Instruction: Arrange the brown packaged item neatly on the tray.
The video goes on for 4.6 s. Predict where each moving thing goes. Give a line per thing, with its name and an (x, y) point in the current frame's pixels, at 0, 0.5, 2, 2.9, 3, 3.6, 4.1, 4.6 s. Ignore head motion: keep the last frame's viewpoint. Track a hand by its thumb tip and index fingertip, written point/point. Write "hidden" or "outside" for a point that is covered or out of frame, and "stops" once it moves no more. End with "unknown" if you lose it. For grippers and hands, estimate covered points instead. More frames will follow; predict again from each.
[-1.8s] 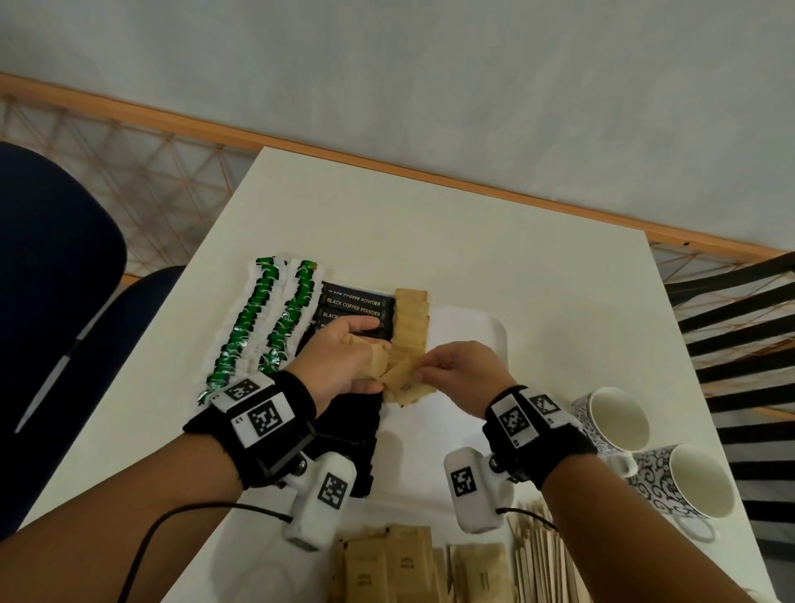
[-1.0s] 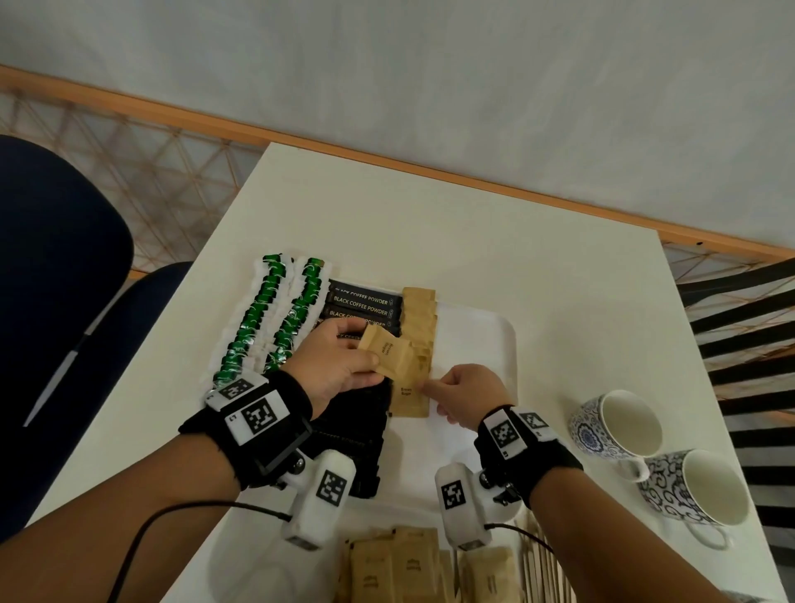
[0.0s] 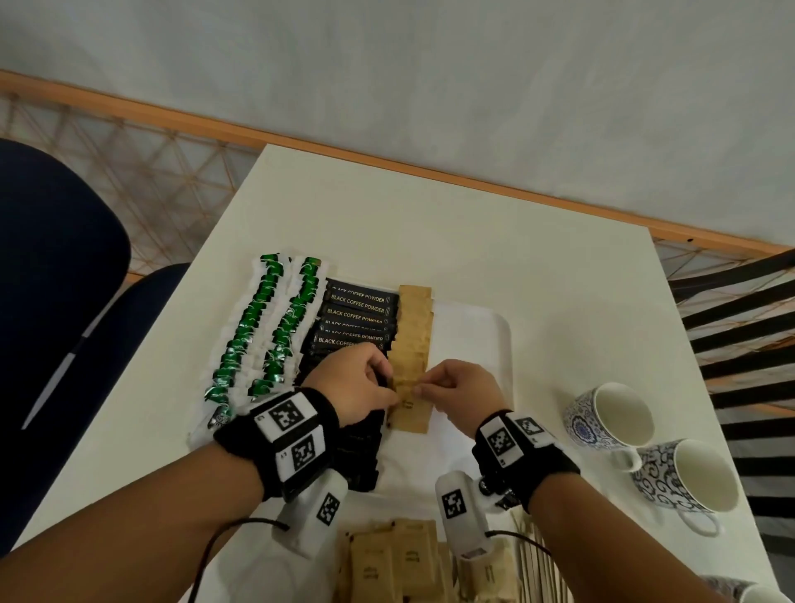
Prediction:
brown sugar packet: (410, 409) (409, 411) (408, 439) (408, 439) (408, 439) hidden hidden hidden
small stack of brown sugar packets: hidden hidden (410, 543) (418, 527) (421, 528) (406, 494) (397, 492) (382, 436)
brown sugar packet: hidden hidden hidden hidden hidden hidden (421, 441) (431, 397)
left hand: (398, 392)/(390, 372) (401, 396)/(399, 376) (399, 579)/(405, 513) (402, 535)/(391, 527) (395, 521)/(386, 519) (430, 499)/(426, 443) (435, 481)/(423, 439) (405, 423)/(405, 421)
right hand: (412, 386)/(421, 385) (420, 401)/(431, 363) (422, 581)/(411, 518) (436, 537)/(425, 500) (441, 538)/(430, 502) (421, 476)/(437, 435) (435, 443)/(447, 437) (445, 406)/(442, 410)

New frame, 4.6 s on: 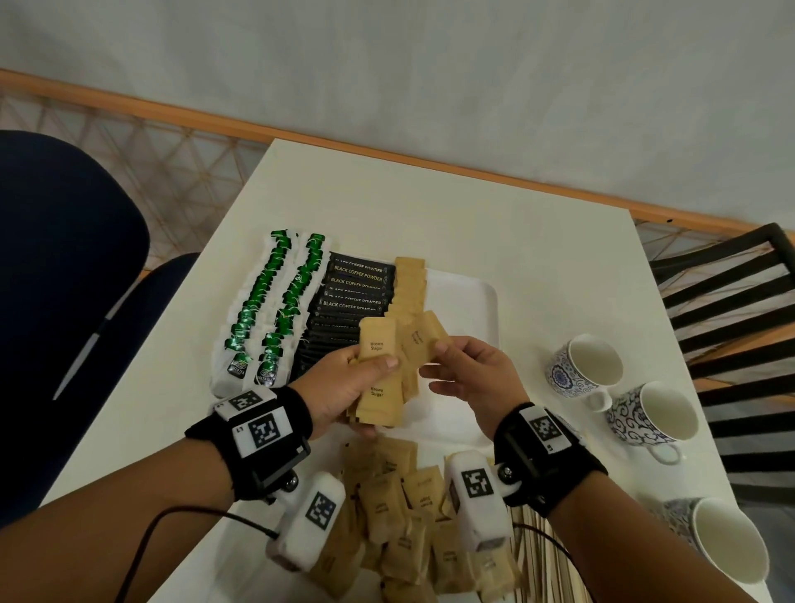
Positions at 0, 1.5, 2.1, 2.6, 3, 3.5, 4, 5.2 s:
small stack of brown sugar packets: (379, 370) (364, 368) (365, 385) (349, 357) (353, 366) (351, 356) (347, 359) (343, 343)
brown sugar packet: (421, 337) (400, 376) (400, 377) hidden hidden hidden hidden hidden
brown sugar packet: hidden hidden (425, 356) (401, 384) (402, 388) hidden hidden hidden
brown sugar packet: hidden hidden hidden hidden (382, 363) (406, 392) (396, 393) hidden
brown sugar packet: hidden hidden hidden hidden hidden hidden (373, 353) (395, 400)
left hand: (399, 357)/(399, 360) (384, 357)/(382, 361) (387, 367)/(387, 362) (354, 356)/(365, 332) (375, 365)/(376, 342) (352, 348)/(366, 329) (363, 359)/(365, 334) (349, 350)/(350, 317)
right hand: (433, 343)/(431, 349) (399, 374)/(413, 365) (427, 353)/(436, 359) (403, 371)/(417, 361) (411, 350)/(420, 355) (410, 380)/(419, 382) (404, 374)/(416, 386) (398, 393)/(410, 383)

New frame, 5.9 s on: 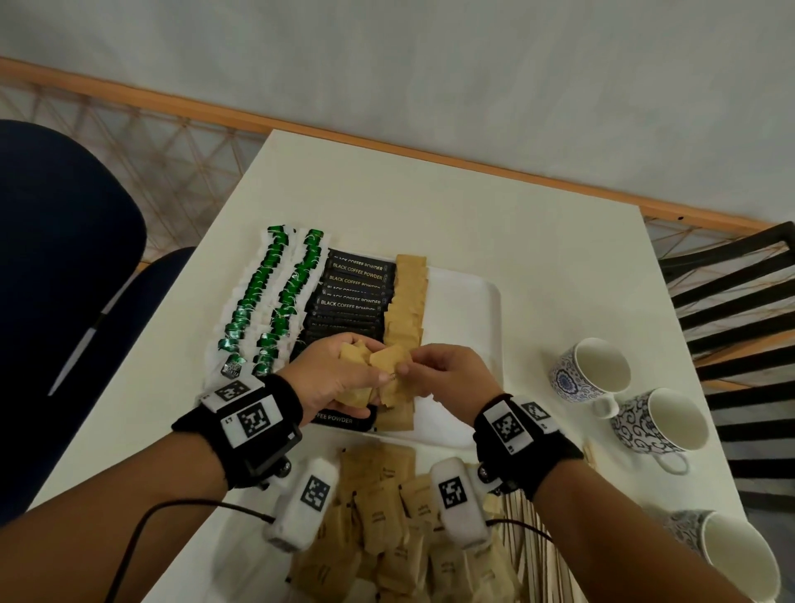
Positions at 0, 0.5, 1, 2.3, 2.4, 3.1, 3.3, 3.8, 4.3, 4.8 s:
small stack of brown sugar packets: (356, 373) (330, 334) (328, 331) (381, 377) (377, 376) hidden hidden hidden hidden hidden
brown sugar packet: (393, 369) (411, 408) (394, 408) stops
brown sugar packet: hidden hidden hidden (412, 369) (412, 367) (451, 295) (446, 285) (442, 280) (444, 271) (444, 271)
brown sugar packet: hidden hidden hidden hidden hidden (387, 311) (392, 296) (412, 293) (423, 302) (442, 293)
left hand: (388, 377)/(386, 352) (335, 342)/(341, 313) (338, 330)/(339, 322) (395, 381)/(399, 357) (393, 379)/(399, 356) (379, 308)/(379, 290) (380, 288)/(385, 273) (401, 286)/(403, 267) (410, 295)/(410, 277) (396, 295)/(401, 282)
right hand: (399, 361)/(399, 363) (414, 405)/(423, 404) (402, 404)/(412, 402) (415, 368)/(414, 371) (410, 373)/(410, 375) (458, 293)/(458, 290) (453, 281)/(456, 283) (449, 275)/(460, 287) (434, 297)/(435, 301) (448, 289)/(451, 296)

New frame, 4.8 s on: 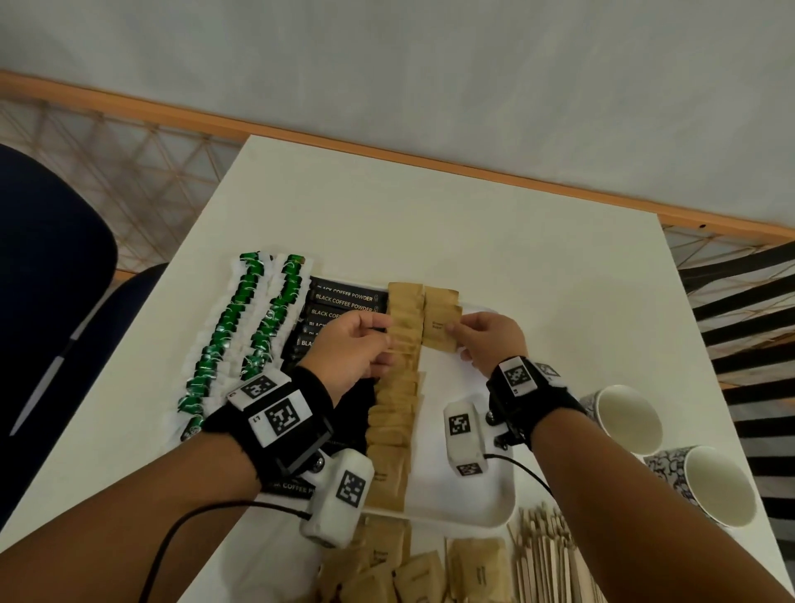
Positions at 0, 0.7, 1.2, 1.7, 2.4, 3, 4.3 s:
thick bunch of brown sugar packets: hidden outside outside outside (394, 601) outside (358, 436)
left hand: (387, 337)/(392, 322) (387, 526)/(386, 484) outside/(361, 577) outside/(367, 547) outside/(378, 550) outside/(395, 569) (355, 433)/(354, 406)
right hand: (447, 322)/(451, 330) (448, 496)/(445, 474) outside/(459, 572) outside/(438, 526) outside/(405, 571) outside/(378, 591) (459, 431)/(438, 414)

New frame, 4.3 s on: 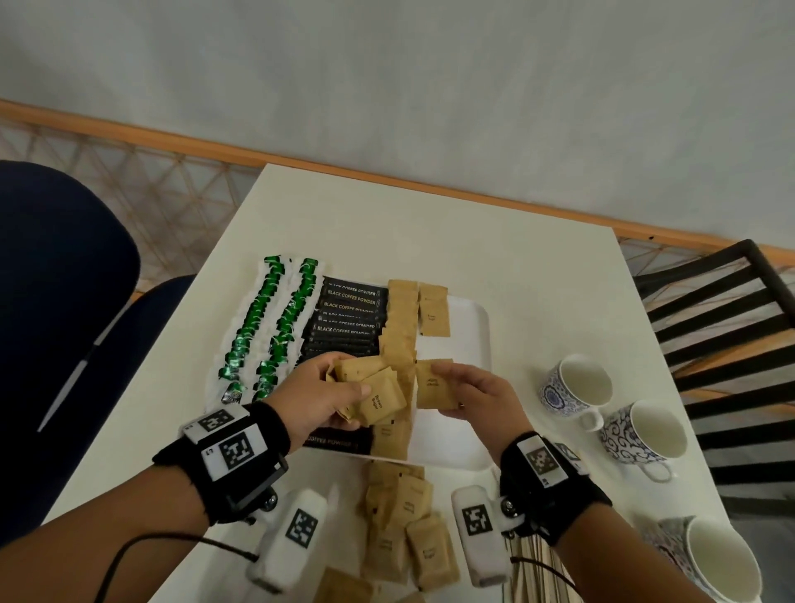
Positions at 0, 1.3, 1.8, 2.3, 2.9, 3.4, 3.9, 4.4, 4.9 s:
thick bunch of brown sugar packets: (370, 387) (394, 320) (394, 314) (392, 318) (390, 310) (387, 307) (391, 308) (399, 314) (392, 307)
brown sugar packet: (436, 384) (434, 326) hidden hidden hidden hidden hidden hidden hidden
brown sugar packet: hidden hidden (413, 330) (416, 333) (434, 317) (446, 336) (433, 333) (435, 340) (435, 340)
left hand: (367, 388)/(365, 369) (396, 321)/(390, 310) (401, 310)/(399, 306) (402, 320)/(397, 309) (392, 310)/(387, 303) (387, 308)/(384, 300) (389, 309)/(386, 302) (399, 317)/(394, 306) (395, 308)/(394, 304)
right hand: (450, 389)/(433, 373) (440, 318)/(455, 308) (416, 327)/(420, 311) (422, 331)/(415, 310) (444, 337)/(432, 312) (443, 326)/(450, 333) (430, 319)/(452, 308) (440, 298)/(431, 299) (443, 311)/(444, 294)

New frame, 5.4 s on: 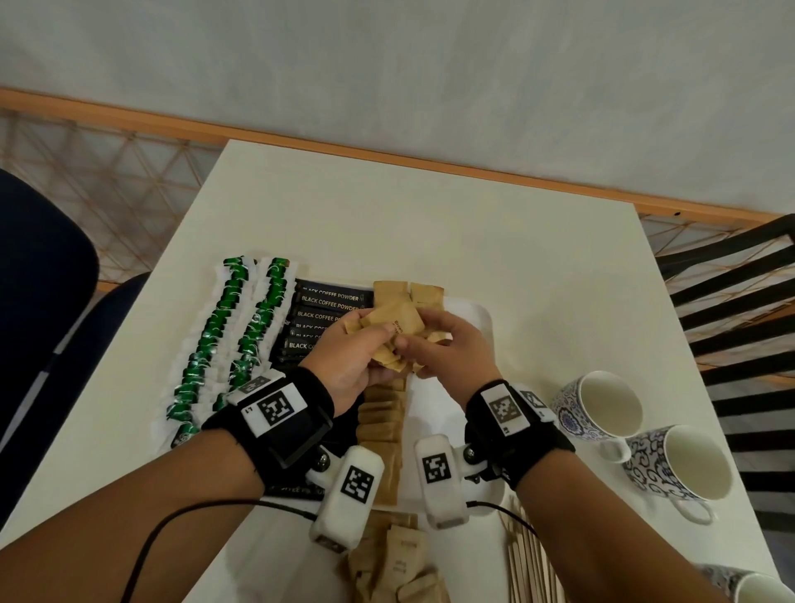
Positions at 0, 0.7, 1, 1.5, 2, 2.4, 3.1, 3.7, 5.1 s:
thick bunch of brown sugar packets: (388, 328) (327, 304) (337, 311) (387, 321) (379, 343) (375, 350) (364, 313) (372, 322) (375, 358)
brown sugar packet: (404, 348) (386, 351) (386, 354) (411, 337) (412, 334) (420, 346) (430, 366) (427, 362) hidden
left hand: (394, 326)/(396, 315) (327, 306)/(328, 297) (336, 310)/(338, 303) (395, 319)/(399, 309) (390, 317)/(383, 310) (403, 317)/(397, 309) (362, 308)/(360, 314) (375, 327)/(374, 323) (377, 365)/(376, 319)
right hand: (397, 338)/(408, 309) (389, 344)/(409, 327) (381, 345)/(402, 332) (409, 315)/(418, 327) (421, 325)/(424, 329) (430, 340)/(429, 348) (435, 349)/(445, 355) (413, 368)/(432, 352) (428, 362)/(443, 364)

